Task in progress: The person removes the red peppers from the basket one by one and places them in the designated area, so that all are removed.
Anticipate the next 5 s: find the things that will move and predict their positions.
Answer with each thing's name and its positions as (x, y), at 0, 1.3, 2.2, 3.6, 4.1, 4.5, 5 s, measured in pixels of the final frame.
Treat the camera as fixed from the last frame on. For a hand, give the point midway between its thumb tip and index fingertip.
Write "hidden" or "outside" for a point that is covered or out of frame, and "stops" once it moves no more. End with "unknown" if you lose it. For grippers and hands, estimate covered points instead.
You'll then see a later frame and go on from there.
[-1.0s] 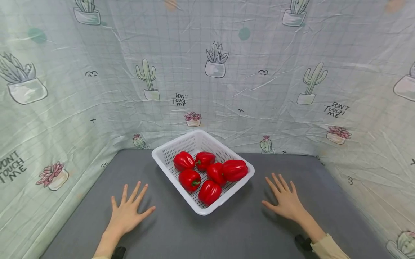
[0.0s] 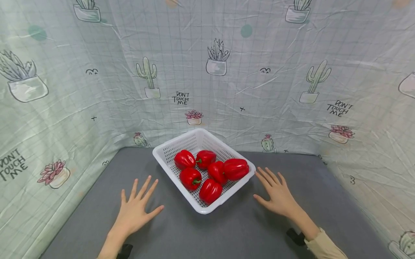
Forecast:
right hand: (254, 185) (242, 175) (233, 169) (225, 170) stops

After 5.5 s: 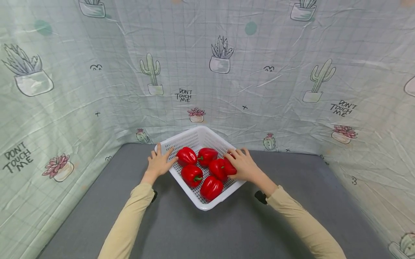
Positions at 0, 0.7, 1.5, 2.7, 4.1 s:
red bell pepper: (231, 167) (233, 167) (243, 165) (261, 165) (269, 160)
right hand: (225, 167) (228, 166) (237, 166) (258, 165) (267, 160)

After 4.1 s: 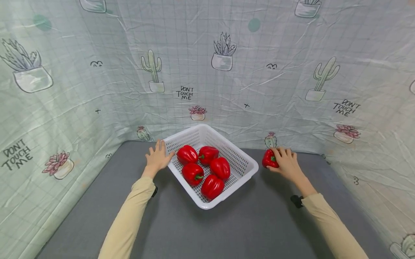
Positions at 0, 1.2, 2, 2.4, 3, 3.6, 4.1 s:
right hand: (269, 159) (265, 154) (263, 154) (263, 154) (264, 156) (264, 158) (252, 161)

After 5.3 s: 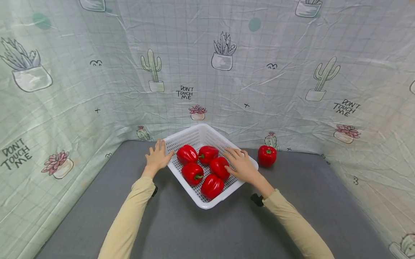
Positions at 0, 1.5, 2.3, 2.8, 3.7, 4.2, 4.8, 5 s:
red bell pepper: (220, 168) (219, 167) (223, 170) (223, 170) (225, 166) (229, 163) (238, 159) (243, 159)
right hand: (223, 161) (216, 166) (219, 169) (219, 170) (220, 167) (225, 167) (232, 163) (237, 162)

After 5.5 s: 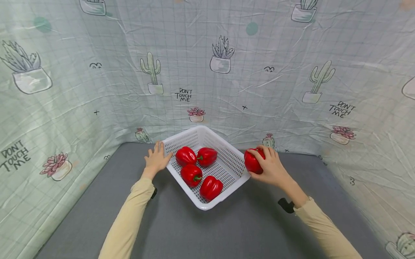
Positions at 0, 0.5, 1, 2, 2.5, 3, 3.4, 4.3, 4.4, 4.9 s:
red bell pepper: (255, 161) (268, 162) (280, 162) (286, 160) (284, 159) stops
right hand: (249, 163) (263, 163) (275, 162) (282, 159) (280, 158) stops

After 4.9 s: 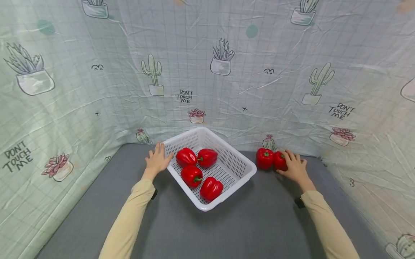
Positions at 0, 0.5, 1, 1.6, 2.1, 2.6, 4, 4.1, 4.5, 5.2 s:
right hand: (278, 161) (271, 157) (261, 153) (240, 144) (220, 139) (202, 136) (185, 156) (185, 156) (185, 158) (187, 159)

